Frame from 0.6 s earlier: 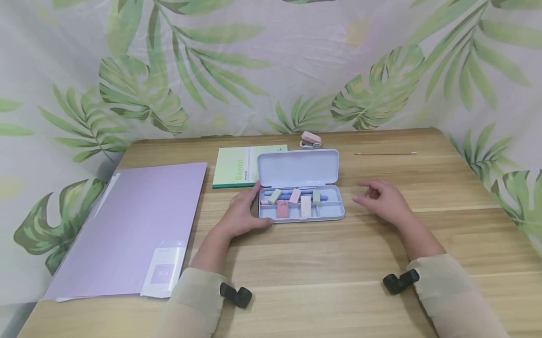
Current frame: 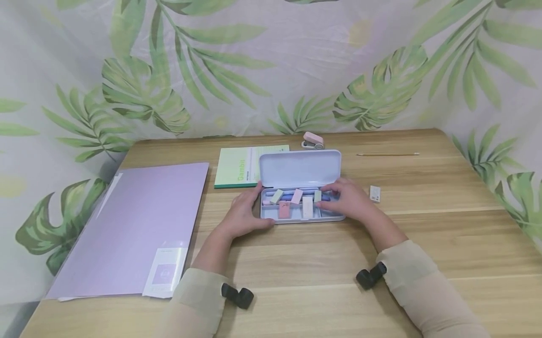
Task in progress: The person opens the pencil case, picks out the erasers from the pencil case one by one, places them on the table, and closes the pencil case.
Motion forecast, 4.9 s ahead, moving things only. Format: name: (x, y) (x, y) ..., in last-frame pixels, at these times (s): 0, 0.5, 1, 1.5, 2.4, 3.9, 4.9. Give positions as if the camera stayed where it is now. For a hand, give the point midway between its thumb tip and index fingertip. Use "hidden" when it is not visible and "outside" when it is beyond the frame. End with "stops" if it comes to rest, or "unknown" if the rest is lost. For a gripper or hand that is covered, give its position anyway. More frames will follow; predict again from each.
small pale green eraser: (318, 196) (348, 189) (391, 193) stops
long white eraser: (307, 207) (307, 207) (307, 207) (307, 207) (307, 208) (367, 187) (405, 198)
right hand: (308, 197) (339, 189) (379, 194) (377, 195) (299, 201) (362, 190) (395, 203)

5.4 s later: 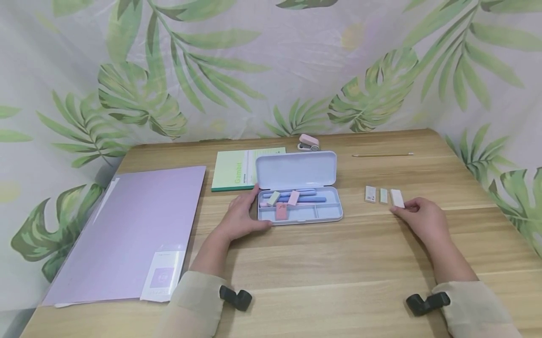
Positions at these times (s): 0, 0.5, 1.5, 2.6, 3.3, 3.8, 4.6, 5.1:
light pink eraser: (293, 198) (293, 198) (315, 191) (410, 198) stops
coral pink eraser: (281, 211) (281, 211) (281, 211) (281, 211) (281, 211) (280, 213) (301, 198) (402, 187)
right hand: (386, 206) (326, 197) (307, 192) (398, 198) (305, 197) (271, 208) (299, 199) (393, 191)

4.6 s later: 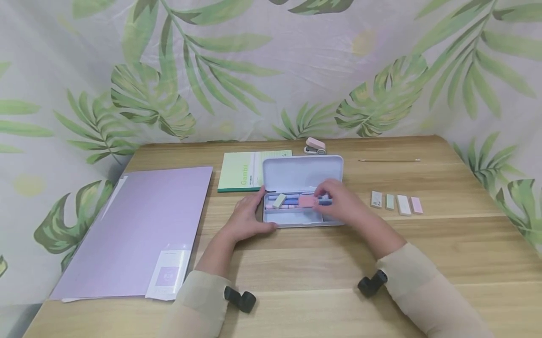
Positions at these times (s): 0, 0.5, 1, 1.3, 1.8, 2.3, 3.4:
coral pink eraser: (307, 201) (408, 193) (431, 204) stops
yellow-green eraser: (279, 201) (279, 201) (279, 201) (279, 201) (279, 201) (279, 200) (441, 199)
right hand: (305, 202) (400, 197) (423, 209) (416, 201) (313, 192) (271, 203) (428, 199)

